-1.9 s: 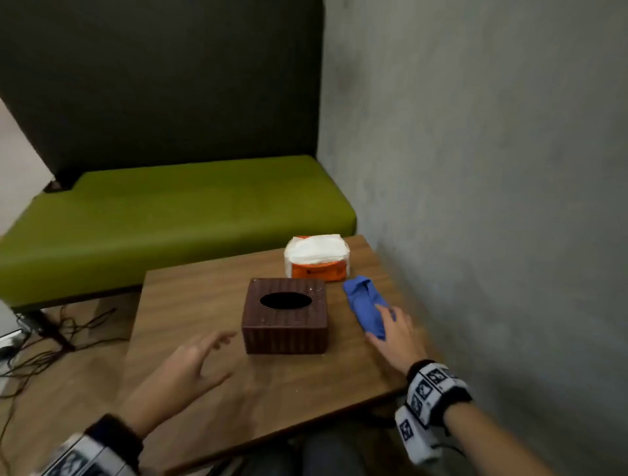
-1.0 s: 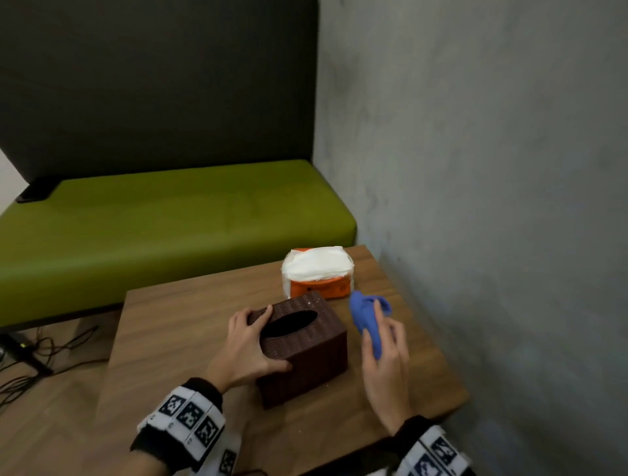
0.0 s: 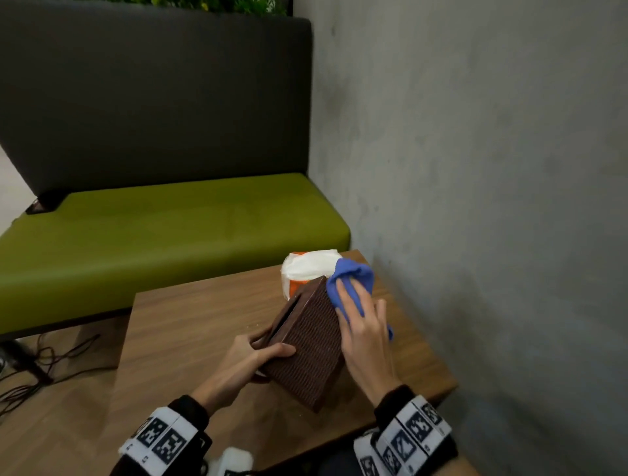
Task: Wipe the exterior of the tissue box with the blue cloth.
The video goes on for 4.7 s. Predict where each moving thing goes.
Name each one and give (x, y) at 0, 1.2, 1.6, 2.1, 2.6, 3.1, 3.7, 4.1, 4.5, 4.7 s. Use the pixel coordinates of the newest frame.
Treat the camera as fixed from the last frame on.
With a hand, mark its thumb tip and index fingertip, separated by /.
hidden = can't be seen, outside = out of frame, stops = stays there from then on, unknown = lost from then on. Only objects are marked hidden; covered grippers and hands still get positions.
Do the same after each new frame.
brown woven tissue box: (306, 342) (302, 363) (291, 350) (292, 349) (292, 357) (299, 353) (308, 325) (305, 317) (317, 319) (314, 322)
blue cloth: (353, 287) (348, 324) (330, 320) (329, 319) (328, 318) (338, 315) (348, 286) (344, 287) (358, 295) (359, 307)
left hand: (294, 348)/(288, 327) (312, 344)/(308, 318) (284, 338)/(287, 311) (300, 323)/(305, 295) (300, 324)/(308, 290) (309, 323)/(315, 291) (321, 292)/(327, 273) (323, 282)/(329, 265) (325, 288)/(329, 277) (335, 287)/(336, 267)
right hand: (341, 308)/(340, 281) (336, 347)/(333, 322) (326, 314)/(321, 291) (329, 319)/(324, 299) (321, 335)/(315, 307) (334, 334)/(325, 306) (344, 295)/(339, 273) (336, 295)/(335, 271) (353, 284)/(352, 272) (356, 297)/(359, 280)

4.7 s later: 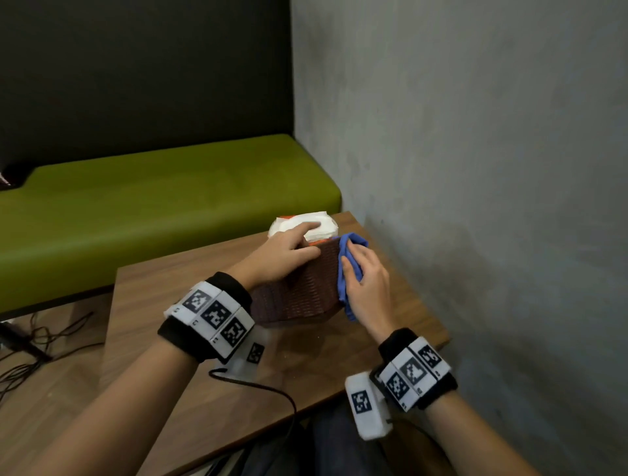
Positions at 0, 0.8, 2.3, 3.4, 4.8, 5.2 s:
brown woven tissue box: (301, 285) (302, 275) (300, 284) (288, 277) (306, 260) (308, 270)
blue cloth: (348, 267) (339, 251) (353, 240) (341, 261) (361, 246) (356, 258)
left hand: (322, 247)/(323, 226) (321, 241)/(324, 227) (314, 261)/(321, 242) (336, 280)/(312, 245) (335, 280)/(322, 251) (311, 303)/(316, 266)
right hand: (345, 256)/(348, 239) (343, 249)/(338, 228) (345, 256)/(345, 231) (341, 267)/(340, 248) (347, 272)/(347, 246) (360, 273)/(351, 254)

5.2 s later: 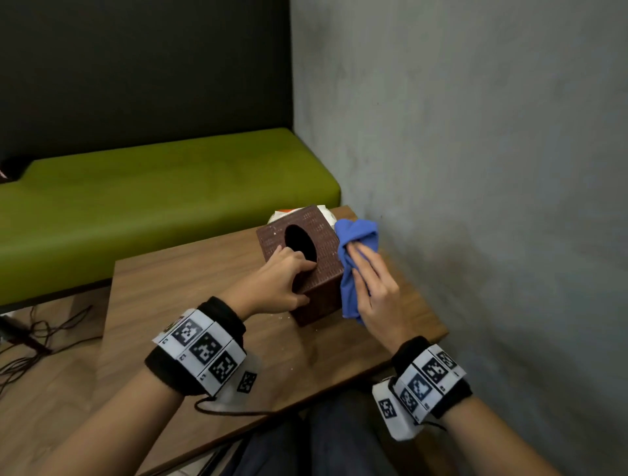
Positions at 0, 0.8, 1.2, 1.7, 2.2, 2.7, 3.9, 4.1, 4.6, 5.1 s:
brown woven tissue box: (306, 263) (289, 282) (293, 287) (295, 291) (291, 293) (287, 297) (292, 299) (290, 299) (288, 305) (294, 293)
blue cloth: (354, 251) (327, 266) (337, 258) (333, 278) (331, 261) (325, 273) (302, 269) (302, 267) (302, 286) (324, 250)
left hand: (308, 296)/(314, 259) (318, 299)/(309, 286) (317, 310)/(303, 289) (287, 311)/(293, 279) (321, 315)/(313, 283) (317, 326)/(312, 292) (284, 294)/(288, 304) (281, 292)/(281, 306) (271, 293)/(265, 303) (309, 307)/(292, 279)
right hand: (358, 266)/(349, 247) (320, 294)/(313, 267) (338, 282)/(328, 253) (346, 321)/(324, 288) (333, 287)/(320, 262) (335, 305)/(318, 275) (307, 288)/(298, 273) (302, 287)/(294, 271) (305, 310)/(294, 289) (328, 260)/(322, 244)

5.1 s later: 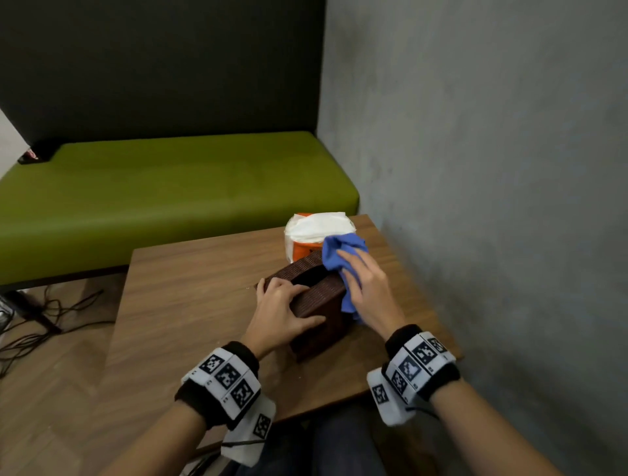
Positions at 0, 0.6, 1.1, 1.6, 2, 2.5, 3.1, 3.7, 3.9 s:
brown woven tissue box: (310, 300) (305, 286) (316, 282) (316, 314) (312, 305) (321, 327) (315, 318) (309, 311) (306, 311)
blue cloth: (343, 259) (343, 266) (362, 239) (343, 259) (339, 267) (348, 249) (323, 266) (331, 260) (325, 259)
dark brown tissue box base tray: hidden hidden hidden hidden hidden (326, 318) (318, 303) (310, 293) (307, 292)
left hand: (324, 317)/(308, 285) (312, 313)/(306, 276) (322, 305)/(311, 269) (302, 287)/(312, 296) (336, 308)/(303, 259) (326, 313)/(322, 282) (307, 312)/(305, 274) (293, 297)/(294, 267) (293, 296)/(294, 270)
right hand: (347, 269)/(342, 253) (359, 300)/(343, 269) (364, 244)/(358, 227) (347, 277)/(340, 254) (340, 287)/(337, 263) (344, 269)/(342, 246) (326, 292)/(321, 263) (326, 278)/(328, 252) (321, 274)/(322, 248)

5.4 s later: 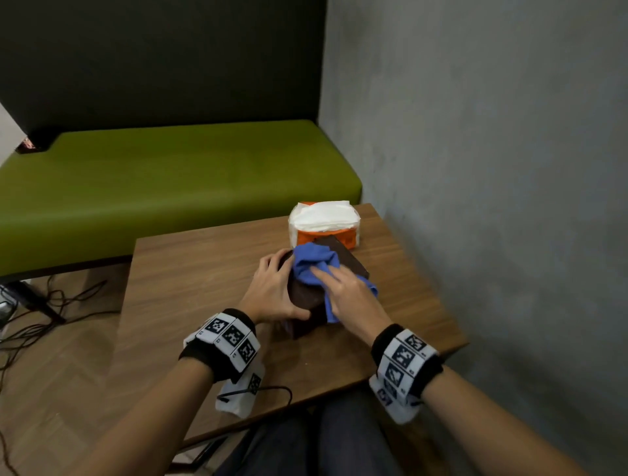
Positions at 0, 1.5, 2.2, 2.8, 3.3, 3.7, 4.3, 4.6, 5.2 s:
brown woven tissue box: (316, 294) (304, 286) (297, 301) (299, 288) (275, 299) (305, 268) (312, 270) stops
blue cloth: (318, 269) (342, 277) (324, 257) (346, 263) (352, 282) (358, 258) (354, 240) (353, 241) (340, 237)
dark brown tissue box base tray: (329, 275) (302, 274) hidden hidden hidden hidden hidden hidden hidden
left hand: (312, 312)/(299, 252) (327, 310)/(319, 254) (321, 278)/(309, 264) (317, 261)/(321, 256) (308, 345)/(325, 259) (325, 300)/(315, 228) (315, 299)/(281, 237) (330, 309)/(305, 220) (339, 297)/(312, 225)
right hand: (334, 288)/(317, 263) (346, 304)/(338, 278) (327, 288)/(317, 257) (348, 262)/(346, 242) (355, 277)/(357, 257) (352, 263)/(355, 242) (354, 239)/(353, 224) (350, 245)/(350, 224) (346, 252)/(341, 230)

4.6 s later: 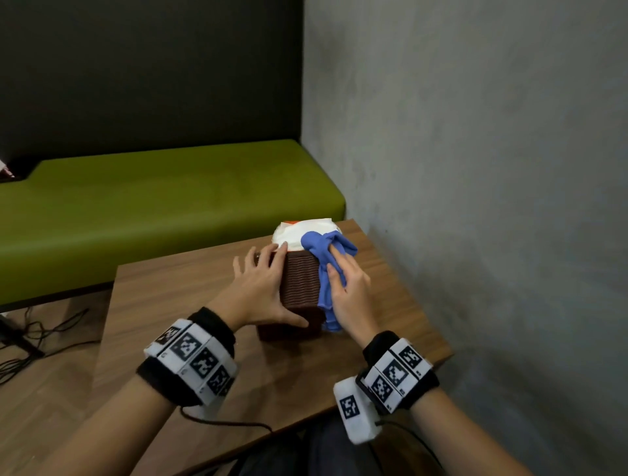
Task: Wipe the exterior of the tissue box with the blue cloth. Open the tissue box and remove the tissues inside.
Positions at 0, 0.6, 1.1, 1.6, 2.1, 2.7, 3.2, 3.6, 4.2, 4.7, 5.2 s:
brown woven tissue box: (296, 291) (294, 293) (294, 297) (289, 301) (282, 306) (279, 299) (284, 299) (290, 301) (350, 269) (359, 294) (303, 301)
blue cloth: (329, 263) (316, 260) (372, 297) (367, 306) stops
dark brown tissue box base tray: hidden hidden hidden hidden hidden hidden hidden hidden (282, 317) (260, 318) (235, 312)
left hand: (313, 329)/(286, 241) (320, 318)/(292, 246) (286, 291)/(269, 241) (268, 266)/(263, 281) (248, 314)/(248, 295) (268, 340)/(240, 264) (269, 342)/(237, 264) (269, 347)/(242, 274) (261, 354)/(244, 288) (238, 356)/(218, 293) (252, 316)/(232, 272)
right hand: (330, 264)/(330, 244) (327, 271)/(322, 249) (373, 301)/(368, 286) (314, 269)/(333, 245) (286, 300)/(298, 255) (257, 324)/(267, 291) (264, 325)/(272, 293) (269, 325)/(283, 297) (337, 295)/(345, 265) (353, 318)/(350, 286) (325, 270)/(310, 288)

